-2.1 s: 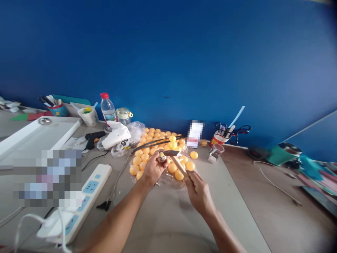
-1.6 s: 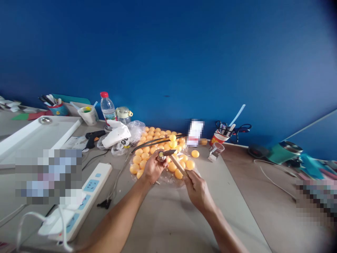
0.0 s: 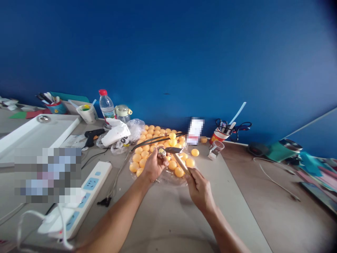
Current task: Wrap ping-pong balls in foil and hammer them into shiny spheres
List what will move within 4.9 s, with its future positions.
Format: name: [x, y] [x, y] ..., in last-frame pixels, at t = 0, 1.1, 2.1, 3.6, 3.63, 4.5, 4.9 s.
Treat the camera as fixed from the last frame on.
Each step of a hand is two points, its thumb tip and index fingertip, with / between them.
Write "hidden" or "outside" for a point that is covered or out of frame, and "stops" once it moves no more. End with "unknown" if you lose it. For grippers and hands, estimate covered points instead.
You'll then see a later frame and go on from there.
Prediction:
left hand: [157, 146]/[163, 148] [153, 144]/[160, 154] unknown
right hand: [187, 175]/[183, 173] [183, 176]/[181, 176] [184, 177]/[180, 175] [189, 171]/[187, 168] [190, 171]/[189, 168] [185, 174]/[183, 178] [185, 174]/[182, 175]

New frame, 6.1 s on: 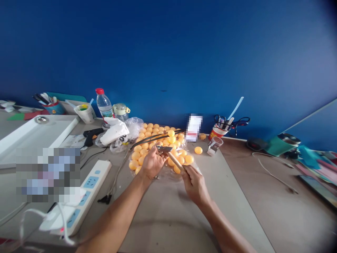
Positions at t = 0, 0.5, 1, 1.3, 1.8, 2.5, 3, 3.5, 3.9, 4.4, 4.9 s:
wooden-handled hammer: [178, 164] [179, 162] [180, 162] [181, 161] [179, 163] [180, 162] [181, 161] [178, 164] [179, 162] [192, 156] [204, 154]
left hand: [157, 145]/[161, 143] [156, 144]/[162, 142] [155, 143]/[162, 145] [156, 143]/[163, 149] [154, 143]/[160, 153] [154, 142]/[159, 155] [153, 142]/[160, 154] [153, 142]/[159, 157] [154, 143]/[160, 158] [157, 145]/[162, 147] [161, 148]/[160, 148]
right hand: [183, 170]/[180, 171] [185, 169]/[182, 171] [185, 170]/[181, 172] [185, 170]/[182, 172] [184, 169]/[182, 173] [185, 170]/[183, 174] [185, 169]/[183, 174] [184, 170]/[184, 177] [184, 169]/[183, 177] [195, 163]/[191, 164] [205, 157]/[200, 156]

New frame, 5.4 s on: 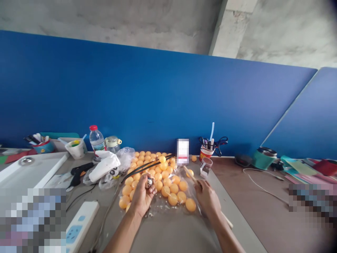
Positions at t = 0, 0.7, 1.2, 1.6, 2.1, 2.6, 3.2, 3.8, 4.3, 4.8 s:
shiny metal-covered ping-pong ball: [148, 182] [150, 183] [150, 182] [149, 181] [150, 182] [150, 182] [153, 182] [160, 183] [163, 184] [166, 185]
wooden-handled hammer: [198, 185] [202, 189] [202, 192] [204, 195] stops
left hand: [149, 175]/[150, 178] [149, 174]/[151, 177] [147, 172]/[152, 177] [144, 171]/[151, 176] [145, 172]/[152, 176] [146, 173]/[152, 176] [151, 175]/[154, 173] [157, 183]/[159, 171] [162, 186]/[163, 178] [164, 186]/[165, 179]
right hand: [198, 185]/[195, 184] [198, 188]/[197, 186] [198, 188]/[198, 186] [177, 205]/[169, 202] [158, 216]/[156, 219] [154, 213]/[154, 220] [166, 201]/[165, 202] [168, 195]/[167, 194] [171, 191]/[171, 192] [170, 190]/[171, 192]

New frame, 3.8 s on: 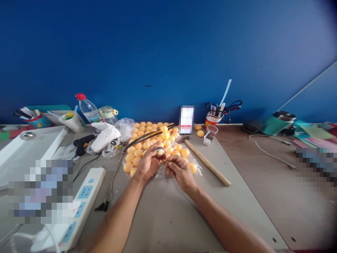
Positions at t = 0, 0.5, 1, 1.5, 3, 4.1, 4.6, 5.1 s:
shiny metal-covered ping-pong ball: [160, 152] [164, 153] [166, 153] stops
left hand: [158, 151]/[159, 141] [163, 154]/[164, 148] [165, 155]/[165, 148] [165, 155]/[166, 148] [165, 155]/[167, 149] [166, 156]/[167, 149] [168, 156]/[168, 150] [165, 153]/[168, 149]
right hand: [168, 162]/[168, 161] [171, 159]/[171, 160] [171, 158]/[172, 159] [171, 157]/[173, 160] [171, 157]/[172, 161] [172, 156]/[174, 161] stops

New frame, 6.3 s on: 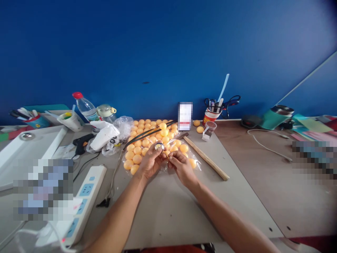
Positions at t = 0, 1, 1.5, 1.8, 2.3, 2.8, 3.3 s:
shiny metal-covered ping-pong ball: [159, 148] [157, 150] [157, 151] [157, 150] [157, 151] [154, 149] [151, 148]
wooden-handled hammer: [203, 155] [203, 155] [203, 155] [203, 155] [203, 154] [185, 148] [176, 156]
right hand: [169, 157]/[170, 158] [172, 155]/[172, 156] [192, 147]/[190, 142] [197, 147]/[196, 144] [197, 148]/[194, 148] [183, 148]/[179, 148] [173, 155]/[173, 159]

